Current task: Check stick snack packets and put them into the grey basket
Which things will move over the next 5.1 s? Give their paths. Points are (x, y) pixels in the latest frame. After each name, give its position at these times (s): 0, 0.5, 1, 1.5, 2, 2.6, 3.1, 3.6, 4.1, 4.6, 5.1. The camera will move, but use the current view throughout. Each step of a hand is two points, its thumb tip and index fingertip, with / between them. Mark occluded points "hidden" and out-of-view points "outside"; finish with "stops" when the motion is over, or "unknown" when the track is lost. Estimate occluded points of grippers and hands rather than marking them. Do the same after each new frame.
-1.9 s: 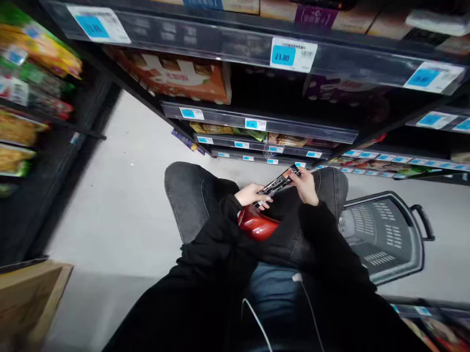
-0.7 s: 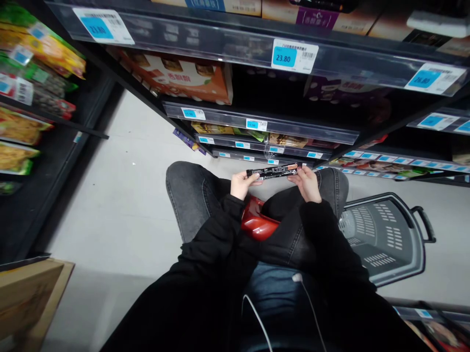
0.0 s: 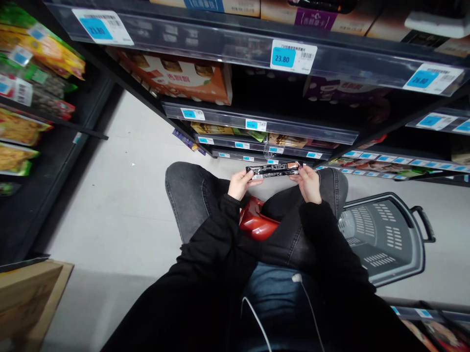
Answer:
black and orange stick packet: (275, 170) (275, 169) (272, 171) (274, 174) (278, 181) (277, 193) (279, 194) (278, 199) (279, 195) (280, 190) (281, 188)
left hand: (255, 171)/(258, 172) (253, 173)/(255, 168) (250, 173)/(248, 158) (254, 175)/(253, 163) (261, 190)/(263, 184) (270, 205)/(272, 201) (275, 205)/(272, 206) (284, 201)/(281, 202) (285, 204)/(281, 202) (284, 205)/(282, 202) (282, 206)/(282, 203)
right hand: (299, 167)/(298, 168) (300, 169)/(300, 167) (299, 174)/(296, 169) (298, 171)/(300, 161) (298, 170)/(299, 164) (289, 175)/(289, 172) (289, 174)/(290, 173) (284, 176)/(284, 173) (286, 176)/(285, 173) (281, 181)/(280, 180) (285, 176)/(285, 177)

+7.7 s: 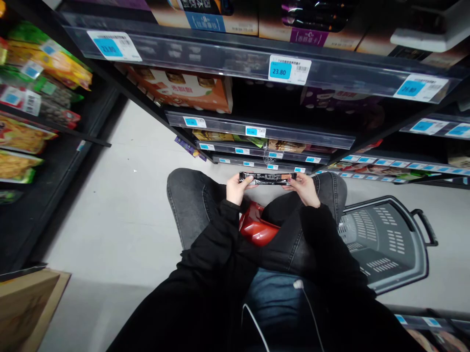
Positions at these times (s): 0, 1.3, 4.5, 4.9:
left hand: (253, 177)/(252, 173) (260, 186)/(259, 182) (255, 202)/(253, 195) (255, 203)/(252, 197)
right hand: (288, 180)/(289, 178) (295, 177)/(295, 176) (389, 34)/(415, 41) (397, 19)/(420, 23)

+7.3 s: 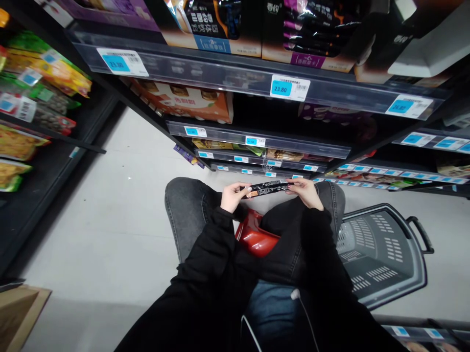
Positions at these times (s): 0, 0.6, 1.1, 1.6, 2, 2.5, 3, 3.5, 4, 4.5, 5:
black and orange stick packet: (267, 188) (267, 187) (270, 186) (266, 206) (265, 212) (270, 218) (261, 194) (254, 196) (257, 181) (263, 181) (266, 186)
left hand: (251, 188)/(251, 185) (250, 186)/(250, 184) (253, 188)/(254, 185) (266, 210)/(268, 203) (267, 216)/(269, 213) (275, 213)/(277, 211) (261, 190)/(263, 191) (243, 181)/(244, 186) (239, 180)/(238, 181) (244, 187)/(243, 182) (246, 190)/(239, 193)
right hand: (288, 187)/(287, 181) (287, 182)/(288, 183) (287, 176)/(290, 182) (279, 187)/(283, 184) (275, 190)/(276, 187) (264, 190)/(267, 196) (260, 195)/(262, 194) (259, 204)/(258, 205) (277, 184)/(279, 179) (290, 180)/(289, 177) (291, 184)/(292, 186)

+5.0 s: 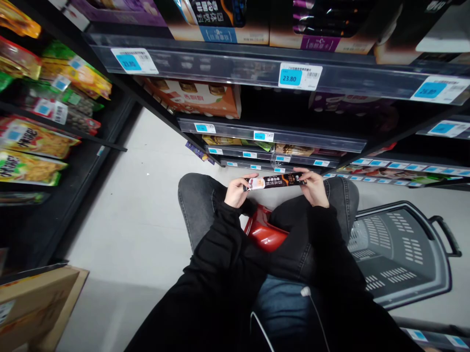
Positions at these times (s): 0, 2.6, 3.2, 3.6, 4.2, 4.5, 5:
black and purple stick packet: hidden hidden hidden outside (275, 167) (279, 181) (271, 186)
left hand: (254, 185)/(247, 188) (260, 206)/(260, 200) (259, 206)/(260, 198) (258, 207)/(258, 198) (270, 188)/(265, 172) (265, 188)/(267, 179) (256, 188)/(257, 183)
right hand: (300, 179)/(301, 181) (404, 136)/(393, 129) outside outside (275, 178)/(277, 182) (293, 173)/(293, 170) (288, 186)/(286, 178)

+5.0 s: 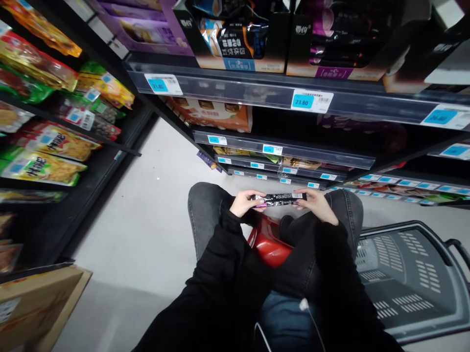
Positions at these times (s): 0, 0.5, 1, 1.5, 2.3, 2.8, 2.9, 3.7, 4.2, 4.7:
black and purple stick packet: (279, 200) (280, 207) (282, 204) (283, 202) (281, 204) (283, 207) (283, 208) (284, 203) (280, 228) (283, 228)
left hand: (264, 201)/(265, 196) (264, 205)/(266, 200) (268, 205)/(269, 199) (268, 198)/(270, 194) (271, 204)/(272, 197) (278, 210)/(279, 203) (277, 208)/(279, 203) (278, 202)/(278, 198) (291, 221)/(293, 217) (293, 225)/(289, 221)
right hand: (297, 202)/(295, 193) (301, 206)/(295, 201) (303, 200)/(300, 199) (301, 198)/(300, 199) (298, 200)/(297, 201) (293, 206)/(292, 204) (292, 209)/(291, 204) (294, 194)/(295, 197) (290, 205)/(290, 198) (291, 197)/(291, 208)

